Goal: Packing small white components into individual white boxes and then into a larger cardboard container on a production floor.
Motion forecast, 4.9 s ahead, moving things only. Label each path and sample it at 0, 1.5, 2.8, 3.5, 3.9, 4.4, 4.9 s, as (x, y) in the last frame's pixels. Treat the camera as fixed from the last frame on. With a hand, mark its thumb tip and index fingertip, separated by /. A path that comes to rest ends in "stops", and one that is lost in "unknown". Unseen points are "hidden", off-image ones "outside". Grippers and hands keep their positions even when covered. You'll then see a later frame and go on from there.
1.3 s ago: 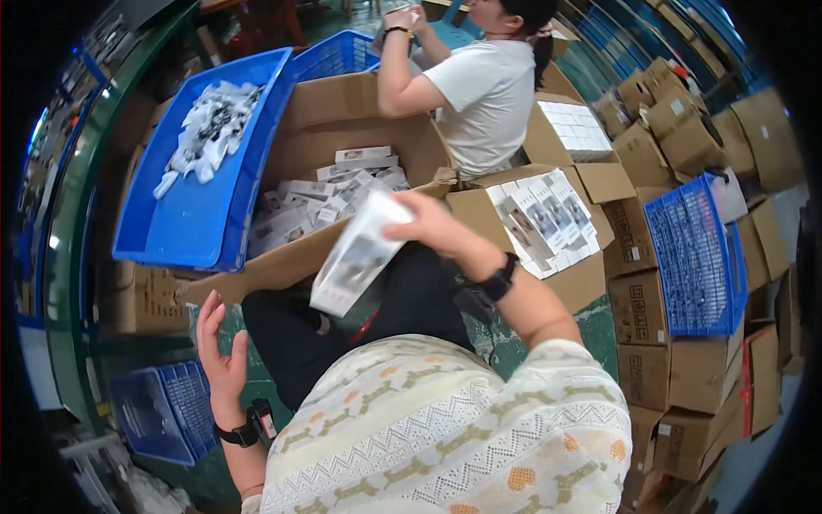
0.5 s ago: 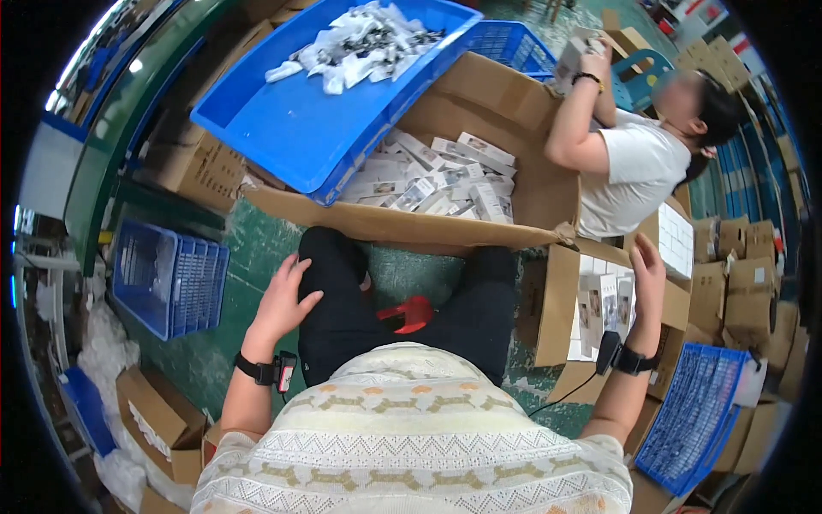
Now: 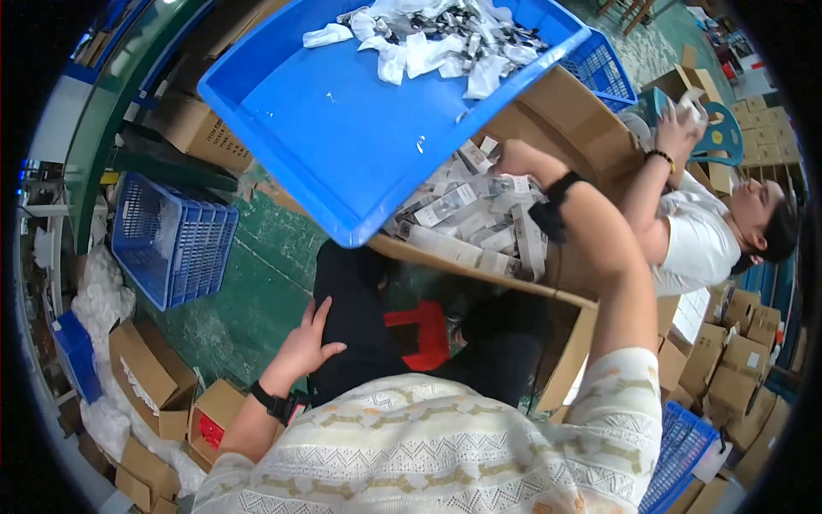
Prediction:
white printed product box: hidden (538, 218) (307, 347) (277, 314) (286, 316) (306, 333) (313, 356)
white wrapped component with cable: hidden hidden hidden hidden (408, 34) (283, 319) (327, 381)
left hand: (342, 350)/(325, 300) (352, 342)/(344, 292) (318, 367)/(282, 328) (288, 345)/(256, 312) (300, 350)/(263, 311) (324, 349)/(276, 315) (332, 361)/(277, 334)
right hand: (490, 177)/(490, 158) (555, 268)/(534, 212) (434, 151)/(439, 142) (390, 52)/(407, 36) (380, 44)/(385, 35) (284, 339)/(264, 282) (337, 382)/(315, 380)

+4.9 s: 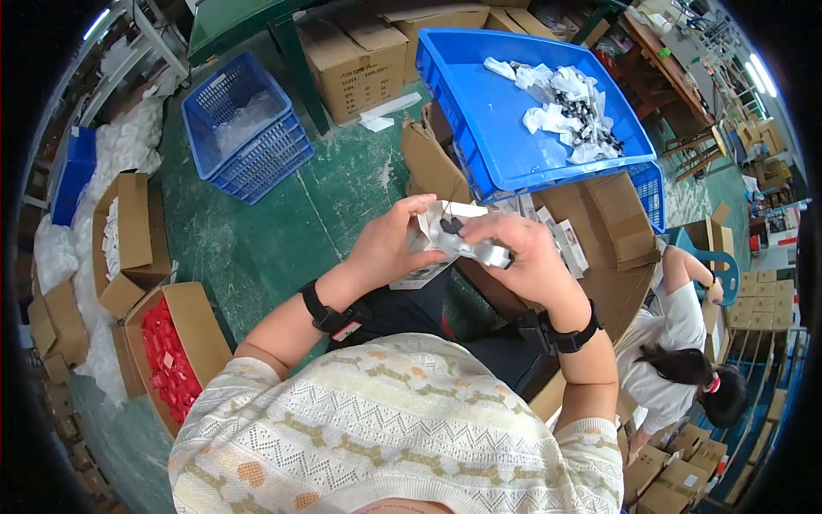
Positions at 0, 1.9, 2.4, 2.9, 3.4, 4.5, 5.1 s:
white printed product box: (433, 244) (442, 245) (437, 246) (431, 244) (429, 244) (424, 246) (481, 293)
white wrapped component with cable: (475, 245) (453, 232) (445, 229) (437, 225) hidden hidden hidden
left hand: (440, 259)/(422, 208) (447, 267)/(440, 221) (443, 268)/(437, 221) (424, 256)/(411, 206) (425, 257)/(425, 214) (419, 253)/(420, 214) (459, 280)/(479, 260)
right hand: (476, 253)/(474, 236) (454, 243)/(453, 230) (452, 243)/(446, 228) (481, 215)/(471, 200) (437, 224)/(436, 200) (454, 245)/(442, 229) (481, 296)/(502, 246)

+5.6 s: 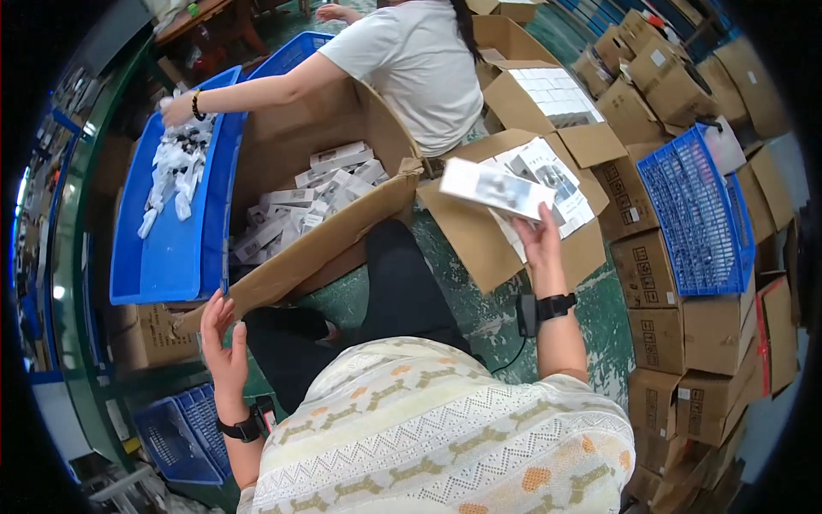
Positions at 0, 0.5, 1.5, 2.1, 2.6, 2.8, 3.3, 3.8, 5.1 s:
white printed product box: (496, 190) (504, 208) hidden hidden hidden hidden hidden hidden hidden
left hand: (239, 325)/(222, 297) (247, 327)/(229, 298) (266, 366)/(243, 345) (295, 378)/(263, 368) (286, 383)/(277, 368) (285, 380)/(276, 366) (296, 374)/(262, 361) (295, 377)/(263, 365) (278, 354)/(244, 323)
right hand: (539, 205)/(531, 201) (497, 223)/(490, 225) (460, 142)/(448, 141) (276, 186)/(283, 183) (333, 217)/(336, 213) (338, 225)/(338, 221) (297, 183)/(292, 181) (305, 187)/(309, 186) (247, 189)/(246, 185)

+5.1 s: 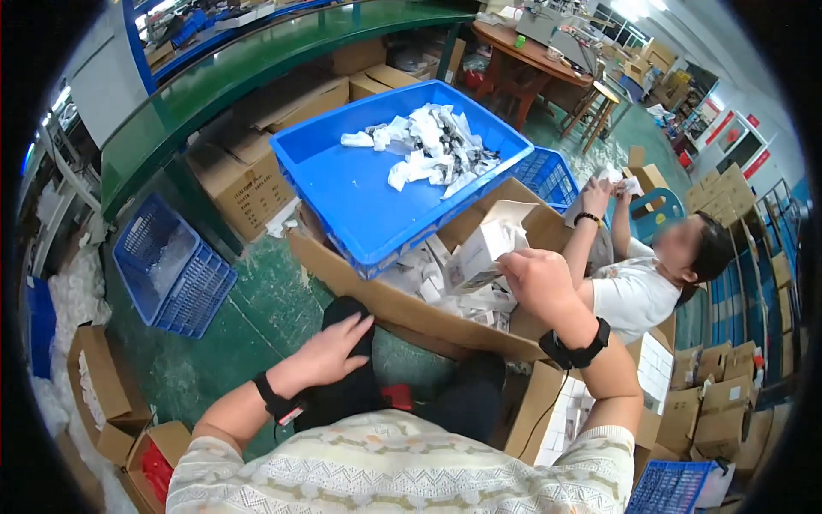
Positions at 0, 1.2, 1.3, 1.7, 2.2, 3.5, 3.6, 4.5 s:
white printed product box: (485, 252) (342, 347) (344, 341) (327, 324) (304, 309) (299, 300) (301, 301) (320, 331)
white wrapped component with cable: hidden hidden hidden hidden hidden (392, 155) (389, 154) (331, 336)
left hand: (361, 367)/(365, 320) (349, 377)/(343, 334) (347, 380)/(339, 340) (330, 356)/(305, 328) (306, 341)/(287, 301) (311, 332)/(282, 297) (312, 333)/(287, 295) (333, 354)/(298, 314)
right hand: (503, 271)/(504, 267) (387, 341)/(392, 338) (396, 338)/(401, 335) (419, 221)/(423, 222) (410, 171)/(403, 169) (384, 158)/(385, 149) (380, 157)/(381, 148) (342, 335)/(337, 323)

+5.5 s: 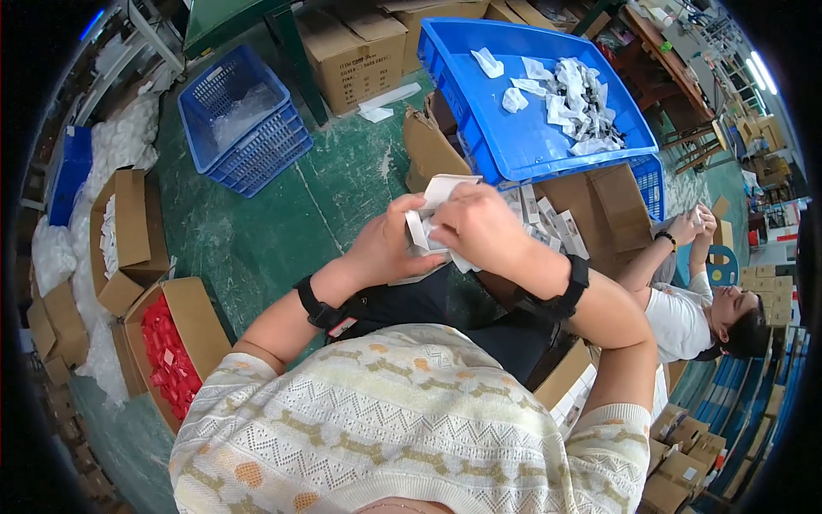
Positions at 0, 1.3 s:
white wrapped component with cable: (437, 231) (424, 216)
left hand: (437, 264)/(420, 202) (427, 252)/(400, 190)
right hand: (445, 232)/(447, 225) (477, 203)/(477, 182)

